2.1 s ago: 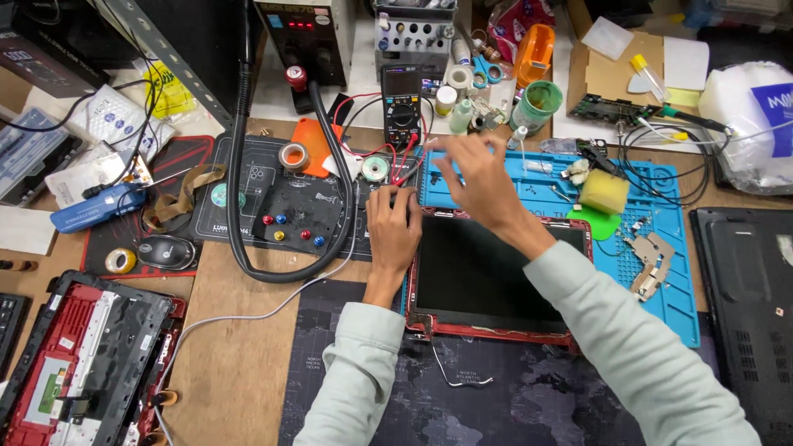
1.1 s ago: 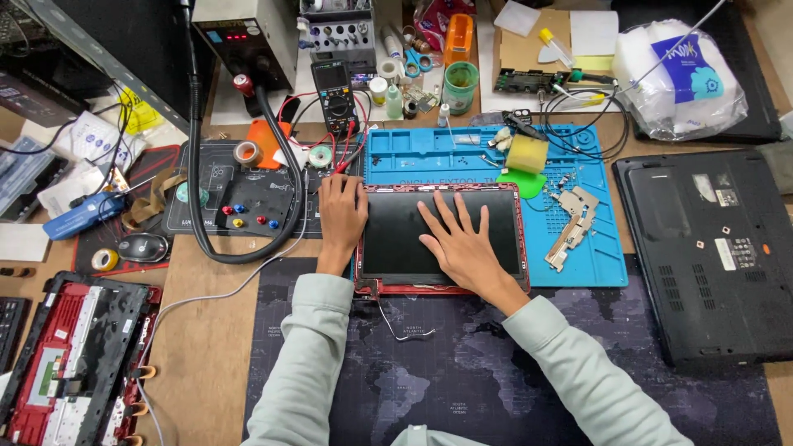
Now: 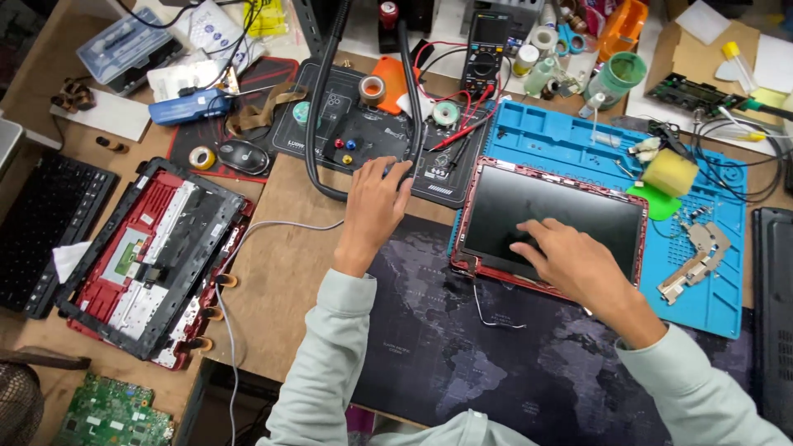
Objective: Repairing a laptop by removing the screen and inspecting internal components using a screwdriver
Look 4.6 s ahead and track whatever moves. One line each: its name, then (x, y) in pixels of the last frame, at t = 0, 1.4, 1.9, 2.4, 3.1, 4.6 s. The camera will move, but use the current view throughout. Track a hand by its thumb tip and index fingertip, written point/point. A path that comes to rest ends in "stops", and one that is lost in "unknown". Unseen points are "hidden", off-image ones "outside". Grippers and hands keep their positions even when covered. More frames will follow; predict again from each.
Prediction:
black Acer screen bezel: (155, 258) (123, 239) (239, 136) (493, 78) (582, 163) (547, 227)
left hand: (410, 182)/(410, 165) (229, 224)/(218, 195) (343, 174)/(334, 121) (547, 168)/(537, 106) (538, 207)/(505, 170) (578, 319)/(592, 314)
right hand: (517, 247)/(518, 230) (262, 194)/(238, 175) (372, 139)/(360, 122) (516, 172)/(493, 142) (646, 216)/(668, 200) (633, 262)/(653, 239)

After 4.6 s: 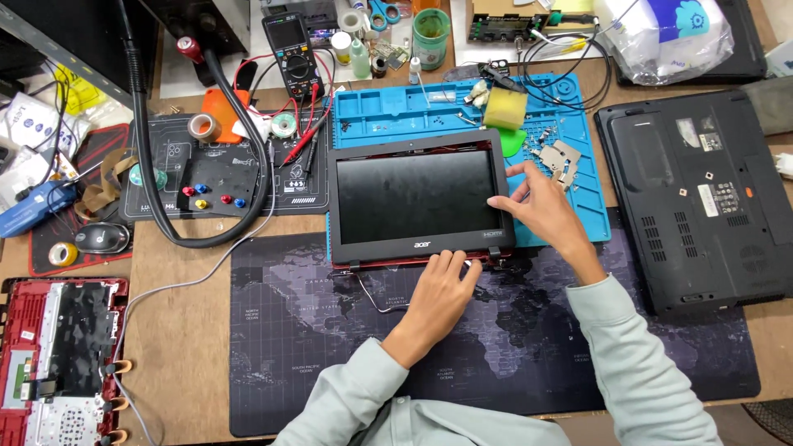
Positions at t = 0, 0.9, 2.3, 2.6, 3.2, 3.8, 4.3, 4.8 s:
laptop screen in red lid: (416, 198) (416, 198) (415, 189) (408, 175) (412, 163) stops
black Acer screen bezel: (418, 199) (419, 203) (415, 193) (408, 175) (413, 161) stops
left hand: (466, 275)/(474, 267) (475, 271)/(485, 265) (459, 242)/(471, 228) (459, 201)/(466, 187) (465, 170)/(490, 162) (467, 177)/(490, 174) (440, 183)/(464, 175) (415, 250)/(408, 250)
right hand: (494, 205)/(508, 176) (492, 212)/(508, 183) (505, 244)/(507, 229) (498, 208)/(510, 191) (502, 179)/(515, 164) (512, 185)/(523, 178) (504, 190)/(507, 181) (507, 190)/(541, 155)

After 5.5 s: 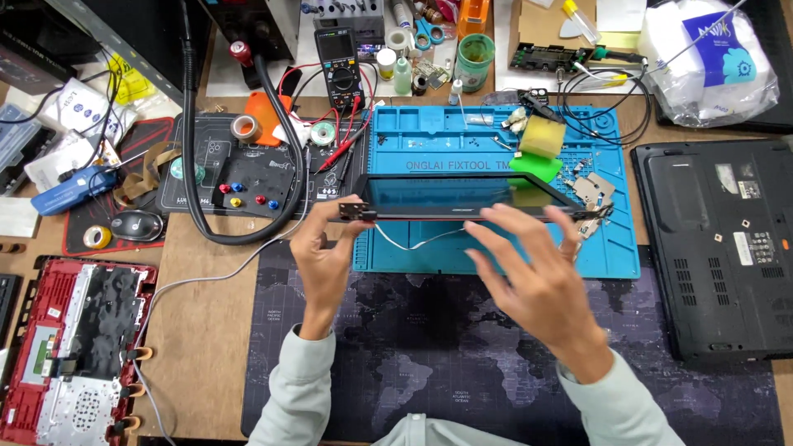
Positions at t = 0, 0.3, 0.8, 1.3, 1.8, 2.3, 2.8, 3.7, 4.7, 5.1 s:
left hand: (366, 217)/(359, 207) (384, 233)/(372, 225) (380, 235)/(371, 231) (384, 242)/(381, 229) (390, 239)/(386, 221) (391, 237)/(388, 222) (382, 228)/(386, 222) (381, 220)/(388, 214) (385, 231)/(381, 222) (385, 234)/(381, 231)
right hand: (469, 249)/(468, 230) (405, 233)/(395, 227) (402, 235)/(392, 226) (395, 248)/(393, 246) (398, 233)/(395, 233) (403, 231)/(399, 231) (401, 230)/(401, 230) (395, 224)/(393, 226) (389, 236)/(388, 221) (389, 233)/(388, 230)

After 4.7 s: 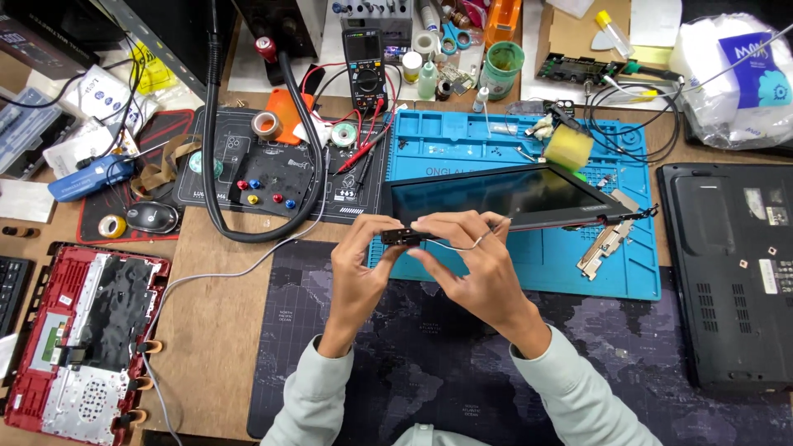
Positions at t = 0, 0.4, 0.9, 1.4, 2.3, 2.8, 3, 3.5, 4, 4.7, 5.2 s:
laptop screen in red lid: (493, 198) (490, 200) (492, 199) (487, 203) (476, 226) (491, 200) (488, 214) (486, 223) (483, 229) (487, 248) (495, 246)
black Acer screen bezel: (493, 198) (490, 200) (492, 199) (487, 203) (476, 226) (491, 200) (488, 214) (486, 223) (483, 229) (487, 248) (495, 246)
left hand: (407, 240)/(404, 230) (407, 242)/(403, 239) (407, 240)/(403, 238) (389, 232)/(397, 232) (391, 230)/(396, 229) (380, 220)/(384, 210) (375, 219)/(381, 209) (368, 227)/(372, 212) (358, 210)/(368, 196) (371, 243)/(368, 223) (432, 235)/(426, 232)
right hand: (414, 246)/(415, 231) (413, 243)/(413, 239) (444, 234)/(432, 235) (436, 238)/(429, 237) (433, 286)/(426, 284) (440, 270)/(431, 257) (439, 255)/(429, 246) (383, 220)/(388, 188) (361, 202)/(364, 189) (393, 241)/(393, 227) (457, 232)/(452, 230)

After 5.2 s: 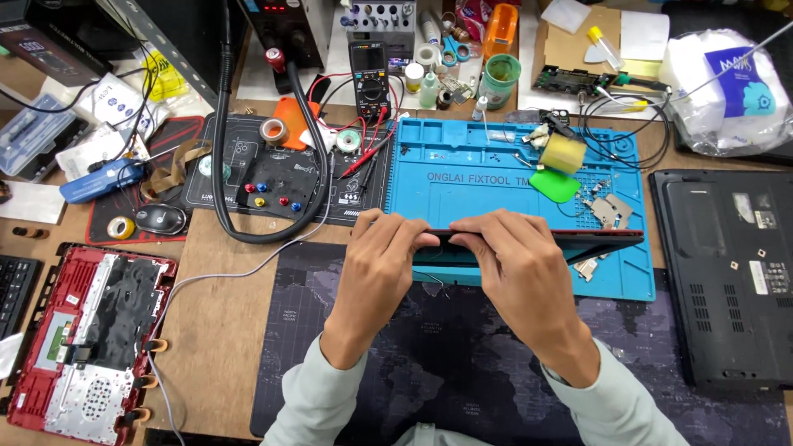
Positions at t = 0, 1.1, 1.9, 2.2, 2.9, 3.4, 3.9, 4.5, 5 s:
laptop screen in red lid: (496, 244) (490, 250) (478, 246) (469, 242) (456, 245) (468, 236) (476, 215) (462, 238) (475, 219)
black Acer screen bezel: (496, 244) (490, 250) (478, 246) (469, 242) (456, 245) (468, 236) (476, 215) (462, 238) (475, 219)
left hand: (435, 234)/(430, 231) (549, 239)/(538, 235) (604, 243)/(592, 219) (605, 219)/(606, 220) (608, 220)/(604, 221) (612, 216)/(616, 195) (485, 296)/(498, 272) (463, 279)/(477, 274) (472, 239)/(486, 236)
right hand: (459, 231)/(455, 229) (584, 237)/(579, 233) (595, 243)/(586, 234) (582, 243)/(574, 241) (558, 265)/(550, 253) (547, 265)/(540, 234) (551, 281)/(543, 241) (553, 281)/(531, 269) (537, 273)/(553, 249)

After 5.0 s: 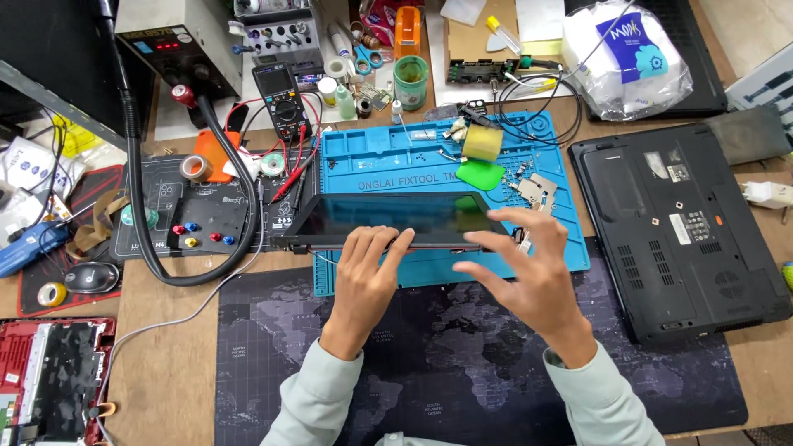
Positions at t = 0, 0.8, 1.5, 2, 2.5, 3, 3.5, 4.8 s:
laptop screen in red lid: (396, 219) (391, 214) (396, 216) (399, 213) (378, 213) (393, 220) (397, 221) (407, 233)
black Acer screen bezel: (396, 219) (391, 214) (396, 216) (399, 213) (378, 213) (393, 220) (397, 221) (407, 233)
left hand: (398, 239)/(409, 234) (396, 233)/(424, 225) (439, 234)/(464, 232) (412, 248)/(416, 220) (312, 241)/(287, 222) (310, 244)/(298, 240) (307, 235)/(304, 222) (321, 224)/(323, 216)
right hand: (460, 262)/(468, 237) (464, 248)/(452, 211) (482, 246)/(503, 211) (475, 240)/(472, 236) (465, 240)/(442, 232) (347, 244)/(337, 238) (345, 244)/(340, 244) (373, 297)/(366, 292)

